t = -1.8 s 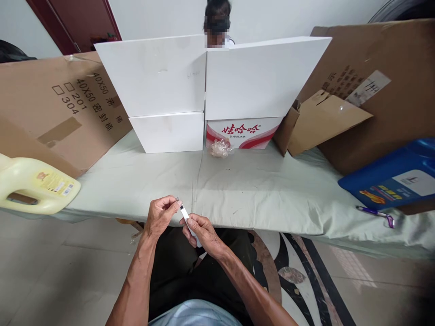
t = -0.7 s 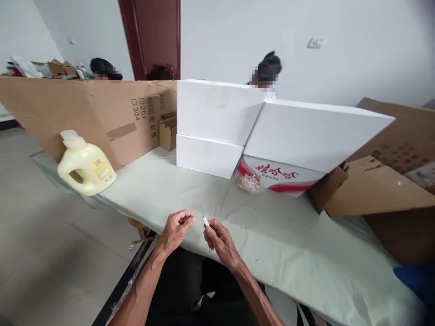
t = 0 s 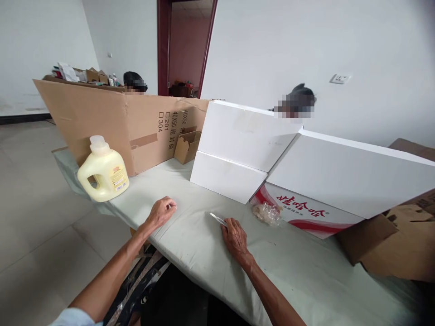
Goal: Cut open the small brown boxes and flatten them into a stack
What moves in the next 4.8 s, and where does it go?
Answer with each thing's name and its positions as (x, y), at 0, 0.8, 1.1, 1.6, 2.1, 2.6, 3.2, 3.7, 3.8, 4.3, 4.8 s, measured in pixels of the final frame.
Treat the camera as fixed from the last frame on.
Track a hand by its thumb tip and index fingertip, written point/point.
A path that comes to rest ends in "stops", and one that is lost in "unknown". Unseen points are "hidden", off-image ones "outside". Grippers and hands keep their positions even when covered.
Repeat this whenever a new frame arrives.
white utility knife: (219, 219) (223, 223) (222, 222) (223, 220) hidden hidden hidden (281, 251) (271, 275) (271, 306) (268, 304)
small brown cardboard box: (186, 148) (190, 145) (189, 149) (176, 195) (222, 288) (229, 265) (226, 277) (227, 280) (231, 286) (243, 310) (245, 315)
left hand: (177, 206)/(175, 209) (195, 150)/(194, 143) (190, 152)/(187, 148) (149, 183)/(145, 187) (187, 236)/(177, 236) (181, 276)/(181, 218) (180, 285)/(177, 227) (182, 289)/(174, 239) (182, 290)/(176, 244) (186, 297)/(187, 254) (188, 301)/(191, 257)
right hand: (224, 225)/(223, 227) (227, 226)/(225, 227) (228, 225)/(225, 229) (229, 226)/(227, 229) (242, 287)/(242, 250) (243, 278)/(242, 274) (247, 249)/(246, 250) (297, 275)/(283, 268) (297, 306)/(277, 290) outside/(273, 310) (287, 322)/(273, 315)

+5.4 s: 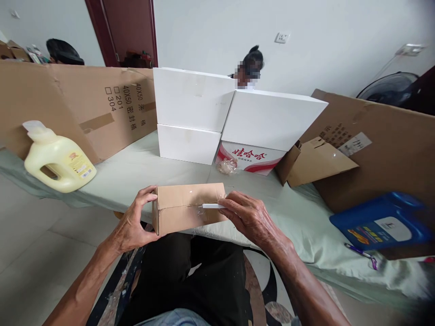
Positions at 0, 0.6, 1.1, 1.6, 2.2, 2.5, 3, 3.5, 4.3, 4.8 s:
white utility knife: (215, 206) (235, 196) (235, 197) (237, 204) (240, 219) (240, 219) (240, 219) (240, 219) (222, 205) (235, 195)
left hand: (163, 225)/(157, 195) (161, 225)/(151, 193) (160, 226)/(154, 197) (160, 229)/(155, 198) (157, 233)/(154, 196) (158, 236)/(149, 206) (154, 236)/(151, 212) (154, 234)/(156, 209) (153, 230)/(154, 210) (151, 230)/(153, 213)
right hand: (221, 207)/(219, 211) (240, 199)/(236, 198) (238, 199)/(235, 200) (225, 203)/(222, 186) (206, 217)/(219, 189) (207, 215)/(220, 188) (203, 214)/(218, 192) (203, 215)/(217, 194) (222, 204)/(223, 203) (236, 197)/(230, 198)

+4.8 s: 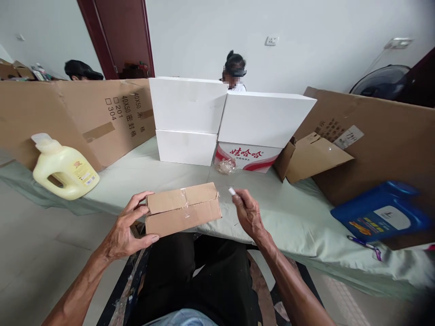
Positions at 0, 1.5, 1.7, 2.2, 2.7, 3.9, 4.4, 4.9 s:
white utility knife: (233, 193) (226, 207) (233, 192) (245, 209) stops
small brown cardboard box: (183, 209) (183, 215) (182, 213) (178, 201) stops
left hand: (154, 229)/(154, 214) (156, 236)/(157, 207) (156, 234)/(159, 201) (153, 225)/(152, 185) (151, 219)/(150, 180) (159, 183)/(156, 169) (184, 171)/(180, 176) (182, 167)/(176, 170)
right hand: (234, 195)/(229, 197) (229, 204)/(232, 208) (234, 195)/(231, 197) (227, 192)/(222, 190) (187, 201)/(187, 193) (195, 172)/(193, 176) stops

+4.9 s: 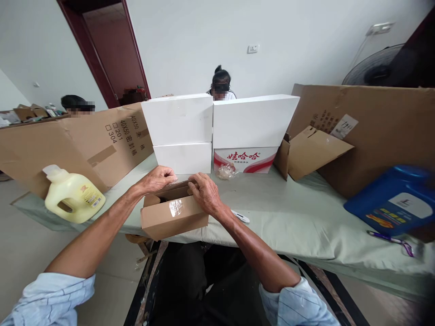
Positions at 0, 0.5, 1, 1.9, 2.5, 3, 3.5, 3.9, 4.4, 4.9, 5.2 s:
strip of clear tape: (175, 180) (168, 178) (164, 178) (161, 178) (159, 180) (157, 181) hidden hidden hidden hidden hidden
left hand: (177, 179)/(171, 183) (171, 174)/(166, 179) (170, 172)/(164, 177) (167, 168)/(162, 174) (163, 167)/(160, 174) (159, 171)/(158, 178) (169, 197)/(173, 199) (170, 192)/(172, 199) (169, 192)/(168, 200) (172, 201)/(173, 201) (169, 203)/(168, 206)
right hand: (191, 183)/(187, 184) (190, 186)/(186, 186) (184, 192)/(184, 196) (185, 198)/(179, 198) (187, 196)/(182, 198) stops

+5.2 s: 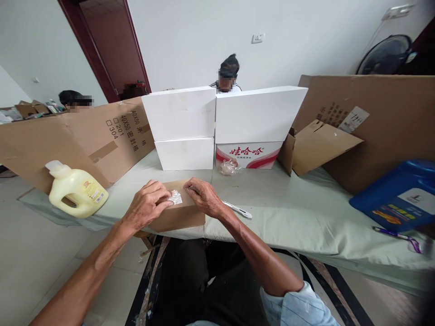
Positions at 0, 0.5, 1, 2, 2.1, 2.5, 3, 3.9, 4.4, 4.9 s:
small brown cardboard box: (176, 209) (174, 208) (172, 213) (171, 206) (171, 206) (169, 208) (170, 209) (169, 207) (172, 216) (169, 216)
strip of clear tape: hidden hidden (175, 188) (218, 160) (219, 163) (228, 164) (229, 167) hidden hidden hidden
left hand: (171, 199)/(170, 202) (162, 196)/(164, 187) (171, 201)/(177, 181) (148, 191)/(152, 187) (145, 194)/(146, 191) (143, 205)/(144, 203) (145, 207)/(147, 204) (138, 196)/(146, 198) (153, 206)/(163, 201) (148, 219)/(156, 206)
right hand: (188, 190)/(184, 191) (188, 189)/(182, 189) (175, 191)/(176, 190) (217, 159)/(220, 165) (218, 162)/(222, 167) (227, 162)/(234, 169) (226, 164)/(229, 164) (229, 161)/(224, 163) (186, 213)/(189, 201) (184, 231)/(190, 217)

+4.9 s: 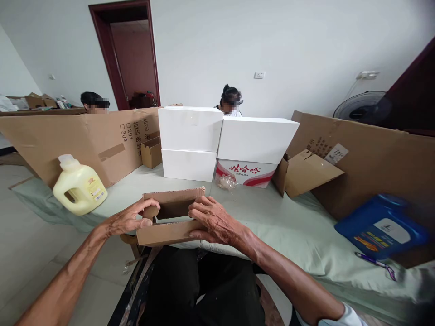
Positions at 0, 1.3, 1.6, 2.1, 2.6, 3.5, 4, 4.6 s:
left hand: (154, 220)/(159, 209) (149, 222)/(155, 195) (178, 211)/(178, 211) (193, 221)/(200, 206) (195, 221)/(198, 203) (190, 221)/(188, 201) (189, 222)/(187, 201) (196, 214)/(195, 201)
right hand: (186, 235)/(192, 222) (195, 210)/(197, 200) (194, 210)/(196, 200) (192, 217)/(196, 207) (199, 211)/(199, 218) (231, 183)/(228, 188) (229, 187)/(227, 190) (232, 185)/(228, 185)

